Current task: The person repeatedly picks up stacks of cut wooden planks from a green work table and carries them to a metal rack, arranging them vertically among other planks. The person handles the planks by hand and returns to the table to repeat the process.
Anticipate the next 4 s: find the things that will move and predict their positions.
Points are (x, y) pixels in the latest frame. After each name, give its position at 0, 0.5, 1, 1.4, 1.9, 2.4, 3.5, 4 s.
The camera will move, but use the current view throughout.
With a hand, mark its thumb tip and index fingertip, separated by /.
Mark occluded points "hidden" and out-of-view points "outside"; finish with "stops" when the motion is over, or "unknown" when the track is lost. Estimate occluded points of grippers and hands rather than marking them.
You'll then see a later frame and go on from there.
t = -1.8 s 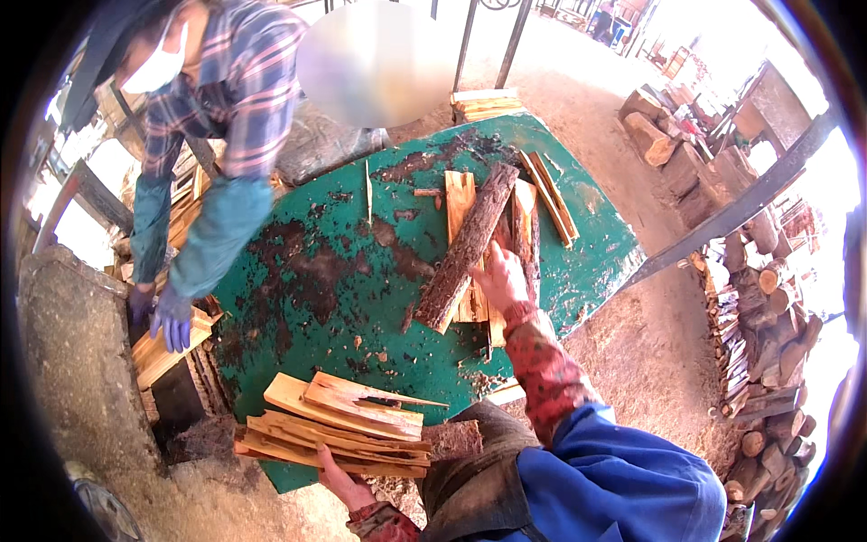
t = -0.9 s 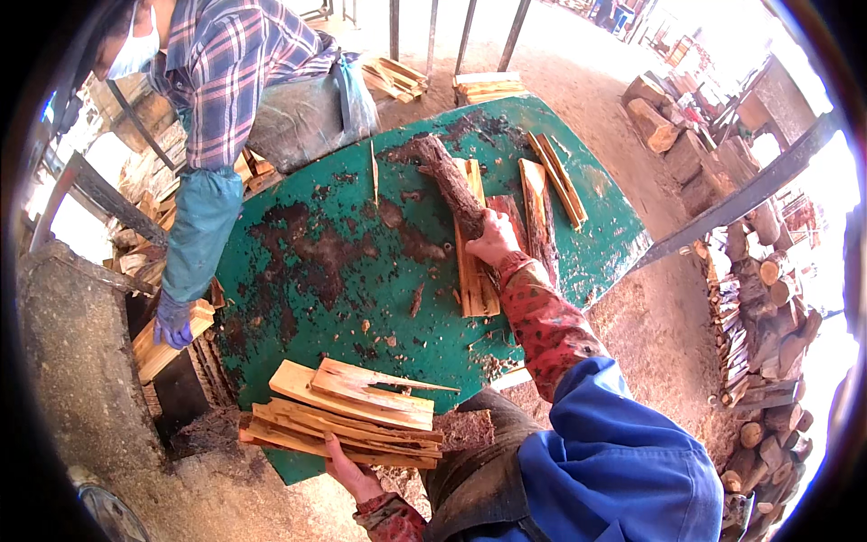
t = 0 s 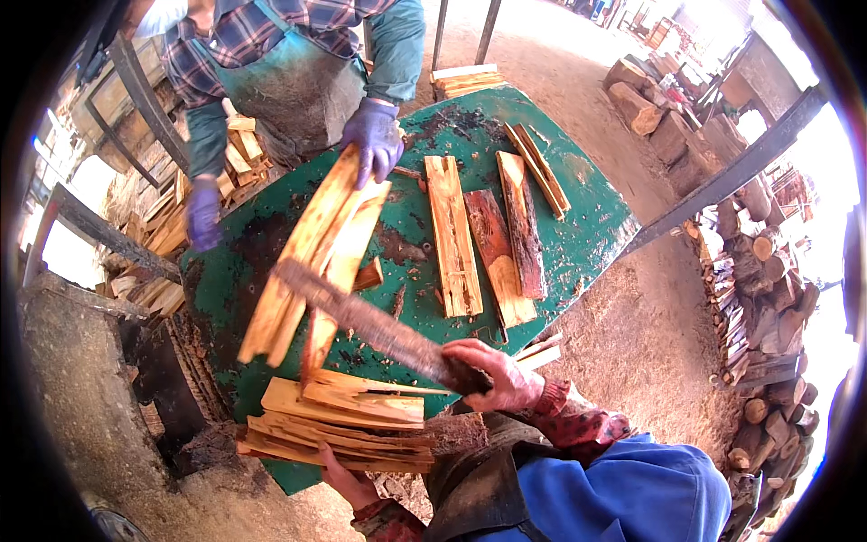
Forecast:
bundle of cut wooden planks: (339, 434) (345, 449) (358, 446) (370, 449) (369, 445) (359, 453) (346, 464) (346, 461)
long dark bark slab: (379, 329) (323, 422) (365, 410) (374, 412) (355, 419) (368, 425) (356, 440) (361, 438)
thin tapered plank: (345, 271) (345, 271) (354, 293) (360, 321) (334, 396) (346, 394) (358, 396) (356, 395)
bark-edged plank with pale tip: (522, 224) (522, 224) (522, 224) (522, 224) (522, 224) (522, 224) (527, 154) (541, 201)
narrow wooden strips: (538, 169) (538, 169) (538, 169) (538, 169) (538, 169) (538, 169) (518, 158) (535, 201)
left hand: (318, 447)/(322, 436) (324, 450)/(324, 440) (339, 450)/(328, 449) (355, 452)/(348, 447) (362, 454)/(357, 446) (342, 459)/(347, 455) (323, 473)/(329, 463) (324, 471)/(331, 461)
right hand: (469, 401)/(446, 351) (403, 424)/(370, 406) (372, 284)/(356, 271) (367, 319)/(369, 310) (356, 392)/(360, 386) (413, 356)/(410, 340) (535, 210)/(548, 180) (560, 268)/(573, 232)

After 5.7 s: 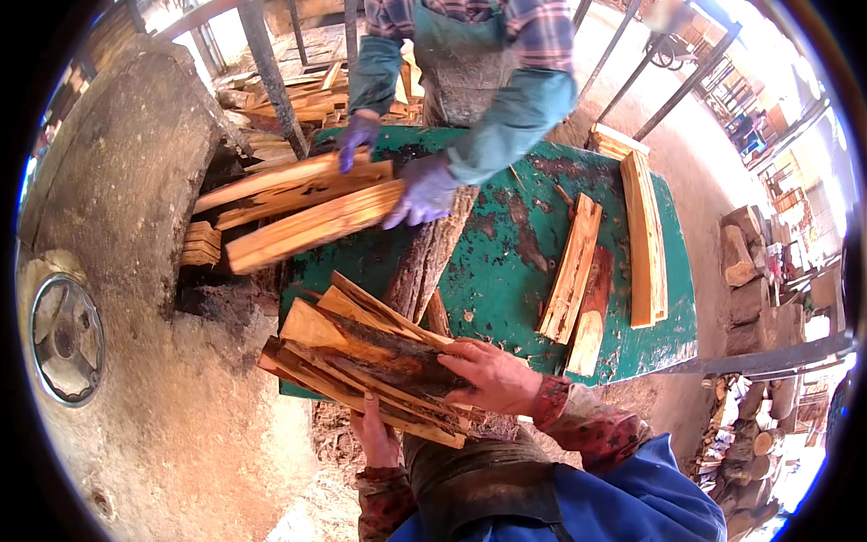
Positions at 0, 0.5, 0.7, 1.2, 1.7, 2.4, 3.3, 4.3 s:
bundle of cut wooden planks: (373, 383) (377, 387) (376, 389) (383, 397) (385, 402) (394, 407) (379, 390) (368, 377)
bark-edged plank with pale tip: (379, 348) (388, 352) (389, 353) (390, 363) (386, 371) (383, 371) (375, 363) (393, 357)
narrow wooden strips: (393, 316) (423, 315) (418, 315) (420, 321) (402, 343) (409, 346) hidden hidden
rough bark slab: (431, 255) (431, 255) (431, 255) (454, 263) (382, 310) (409, 325) (410, 296) (437, 306)
split plank with knot hole: (305, 194) (305, 194) (305, 194) (305, 194) (305, 194) (390, 242) (379, 322) (389, 327)
left hand: (367, 395)/(366, 384) (378, 397)/(370, 389) (380, 398)/(371, 391) (385, 408)/(375, 399) (392, 416)/(383, 408) (395, 419)/(387, 411) (366, 409)/(368, 401) (343, 395)/(342, 393)
right hand: (452, 394)/(442, 352) (453, 289)/(428, 271) (448, 281)/(420, 263) (460, 295)/(439, 276) (403, 313)/(399, 286) (437, 251)/(418, 211) (400, 362)/(404, 311) (578, 320)/(598, 304)

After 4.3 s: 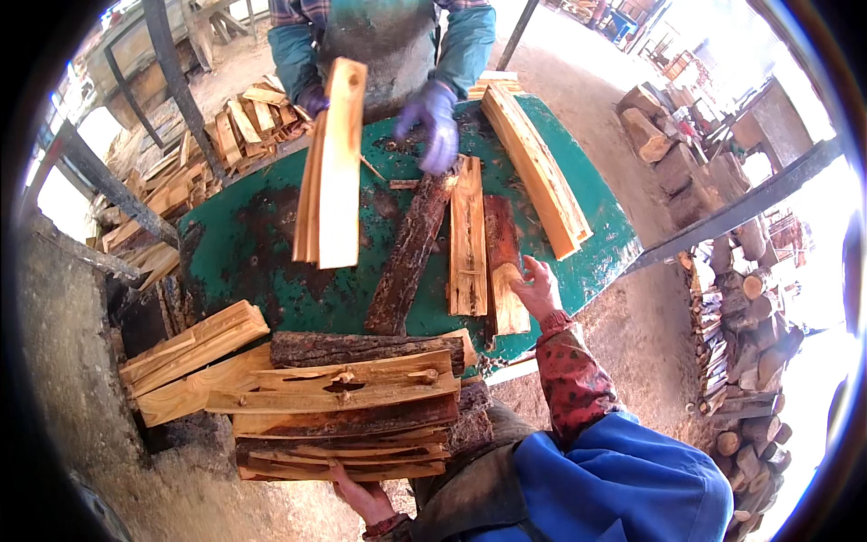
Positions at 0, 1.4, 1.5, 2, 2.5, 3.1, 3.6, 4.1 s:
bundle of cut wooden planks: (345, 434) (366, 440) (369, 438) (368, 443) (366, 443) (371, 432) stops
rough bark slab: (363, 350) (414, 355) hidden hidden hidden hidden hidden hidden
split plank with knot hole: (336, 383) (357, 386) (360, 385) (366, 391) (350, 408) hidden hidden hidden
wide dark bark slab: (410, 253) (383, 308) (417, 338) (430, 338) (363, 334) (349, 369) (359, 378) (378, 370)
long pale plank: hidden hidden hidden hidden hidden (401, 260) (401, 260) (439, 236)
left hand: (332, 463)/(333, 457) (356, 470)/(351, 464) (357, 468)/(353, 461) (365, 466)/(360, 460) (374, 462)/(365, 449) (372, 453)/(366, 441) stops
right hand: (515, 283)/(528, 257) (427, 336)/(416, 307) (420, 341)/(416, 308) (449, 363)/(441, 328) (377, 362)/(372, 325) (408, 394)/(388, 357) (406, 388)/(394, 360) (434, 249)/(445, 215)

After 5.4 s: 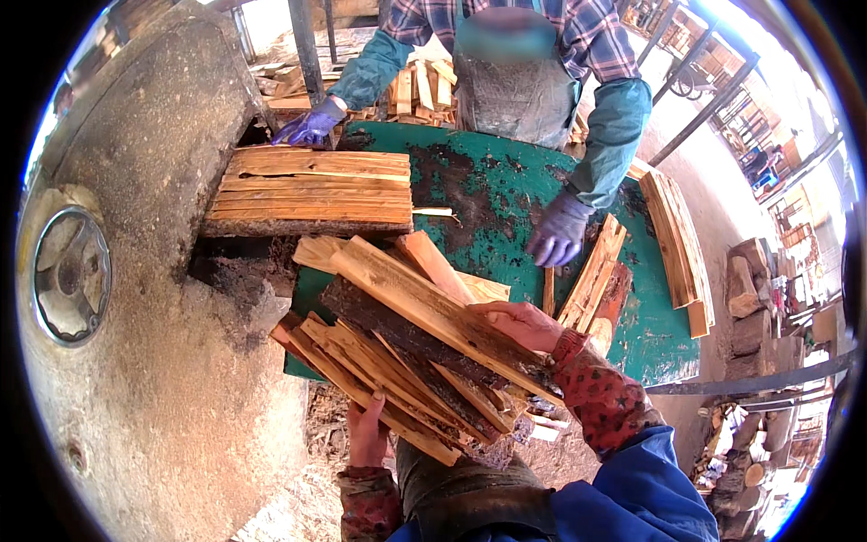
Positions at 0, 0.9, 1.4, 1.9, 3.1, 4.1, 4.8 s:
bundle of cut wooden planks: (400, 369) (398, 371) (399, 384) (395, 379) (415, 403) (439, 385) (637, 431)
wide dark bark slab: (413, 335) (392, 351) (395, 351) (408, 356) (415, 382) (410, 379) (643, 426)
long pale plank: (444, 318) (436, 353) (434, 374) (435, 379) (457, 404) (498, 390) (667, 466)
left hand: (377, 393)/(374, 380) (353, 403)/(368, 386) (356, 411)/(371, 397) (356, 410)/(372, 393) (376, 432)/(391, 418) (375, 430)/(385, 395) (585, 434)/(587, 426)
right hand: (486, 326)/(472, 307) (458, 377)/(474, 342) (467, 399)/(473, 373) (454, 410)/(474, 371) (477, 428)/(469, 390) (493, 481)/(510, 394) (635, 509)/(639, 466)

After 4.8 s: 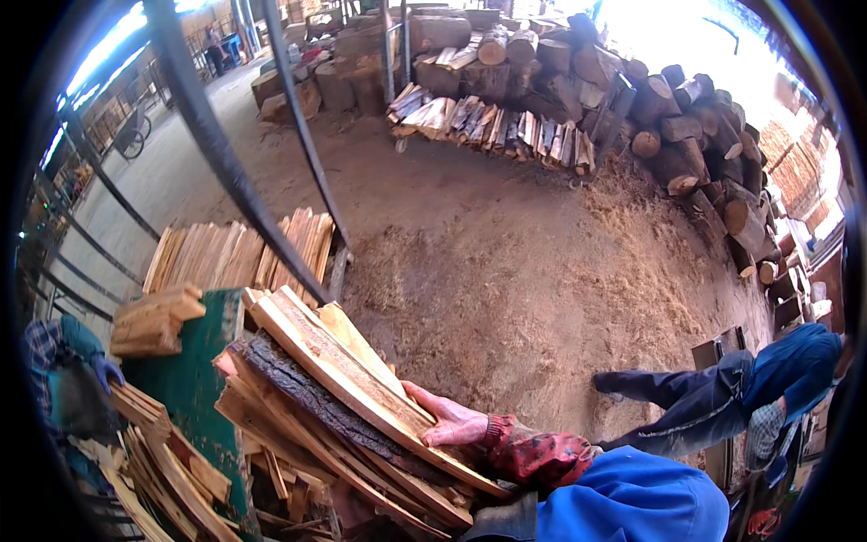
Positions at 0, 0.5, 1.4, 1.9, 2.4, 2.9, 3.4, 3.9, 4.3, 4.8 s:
bundle of cut wooden planks: (339, 413) (394, 281) (435, 146) (441, 109) (464, 87) (463, 96) (439, 103) (430, 109) stops
wide dark bark slab: (332, 406) (388, 287) (427, 156) (448, 120) (487, 97) (480, 109) (453, 119) hidden hidden hidden
long pale plank: (366, 393) (415, 272) (447, 148) (464, 111) (491, 87) (485, 98) (459, 110) (449, 113) (449, 116) (446, 120)
left hand: (349, 474)/(350, 456) (368, 355)/(371, 343) (395, 194)/(404, 198) (416, 145)/(426, 152) (454, 103)/(459, 110) (451, 111)/(456, 118) (427, 114)/(428, 122) (425, 119)/(408, 109) (418, 122)/(402, 115) (424, 123)/(414, 111)
right hand: (428, 444)/(399, 380) (455, 314)/(443, 282) (466, 161)/(469, 164) (481, 117)/(476, 125) (495, 93)/(497, 110) (490, 105)/(490, 121) (461, 118)/(460, 135) (433, 131)/(447, 138) (428, 130)/(450, 133) (451, 132)/(455, 132)

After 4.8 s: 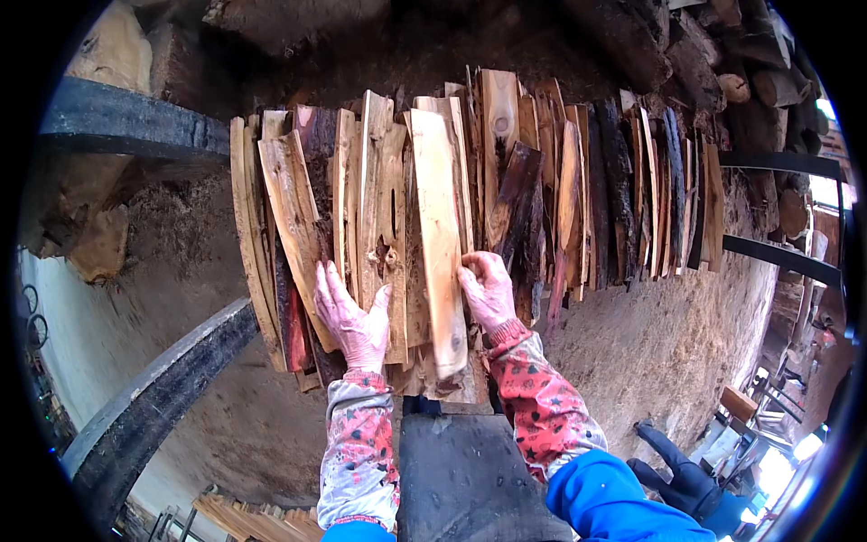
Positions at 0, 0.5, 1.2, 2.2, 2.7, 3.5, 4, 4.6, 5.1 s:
bundle of cut wooden planks: (373, 244) (371, 234) (391, 238) (391, 238) (391, 238) (391, 238) hidden hidden hidden
long pale plank: (439, 244) (423, 239) (411, 238) (411, 238) (411, 238) hidden hidden hidden hidden
left hand: (383, 288)/(328, 263) (388, 292)/(337, 270) (367, 285)/(316, 264) (443, 455)/(408, 460) (541, 441)/(524, 443) (572, 467)/(571, 461) (601, 464)/(602, 455) (614, 470)/(615, 463) (582, 511)/(583, 504)
right hand: (463, 274)/(468, 259) (414, 262)/(447, 241) (458, 288)/(474, 263) (531, 365)/(531, 343) (606, 332)/(611, 327) (555, 414)/(558, 403) (501, 465)/(500, 457) (515, 495)/(507, 489) (514, 508)/(510, 504)

